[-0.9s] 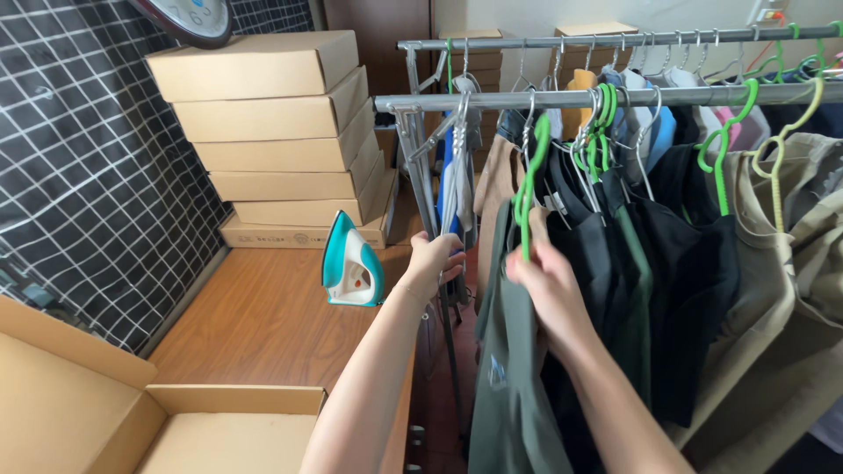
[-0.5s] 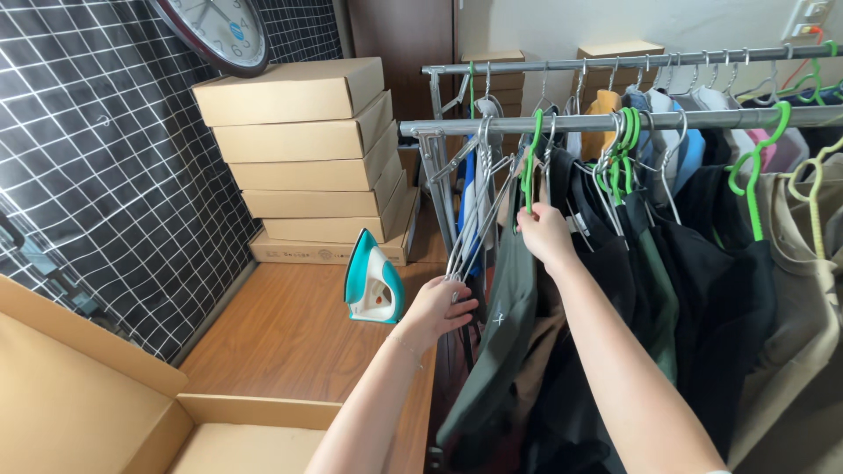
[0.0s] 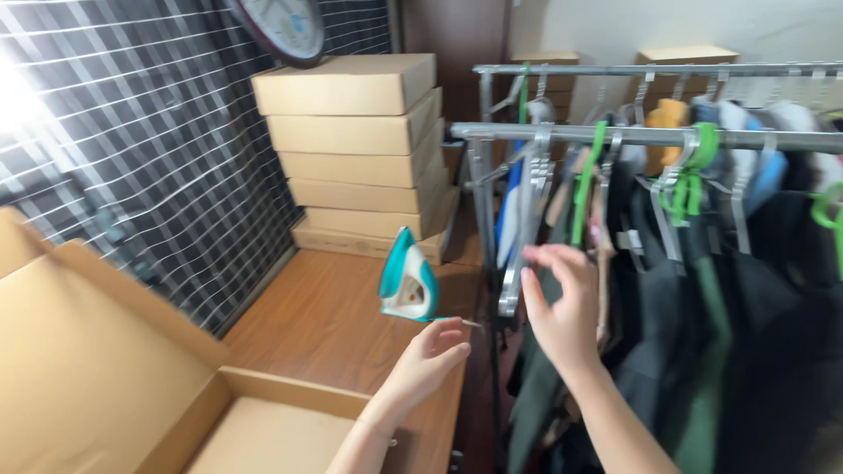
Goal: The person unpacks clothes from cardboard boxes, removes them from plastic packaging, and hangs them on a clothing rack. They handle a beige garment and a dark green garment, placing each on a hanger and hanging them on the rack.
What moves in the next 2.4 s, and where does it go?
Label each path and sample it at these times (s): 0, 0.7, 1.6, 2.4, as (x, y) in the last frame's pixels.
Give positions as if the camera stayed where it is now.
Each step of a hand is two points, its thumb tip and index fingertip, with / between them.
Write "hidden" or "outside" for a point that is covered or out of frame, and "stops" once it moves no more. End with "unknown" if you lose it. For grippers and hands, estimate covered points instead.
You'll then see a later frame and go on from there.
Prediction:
empty cardboard box with hinged lid: (178, 388) (178, 388) (113, 434) outside
left hand: (466, 346)/(464, 325) outside outside outside
right hand: (529, 267)/(527, 253) (283, 327)/(274, 320) (230, 309)/(220, 312) (371, 345)/(350, 342)

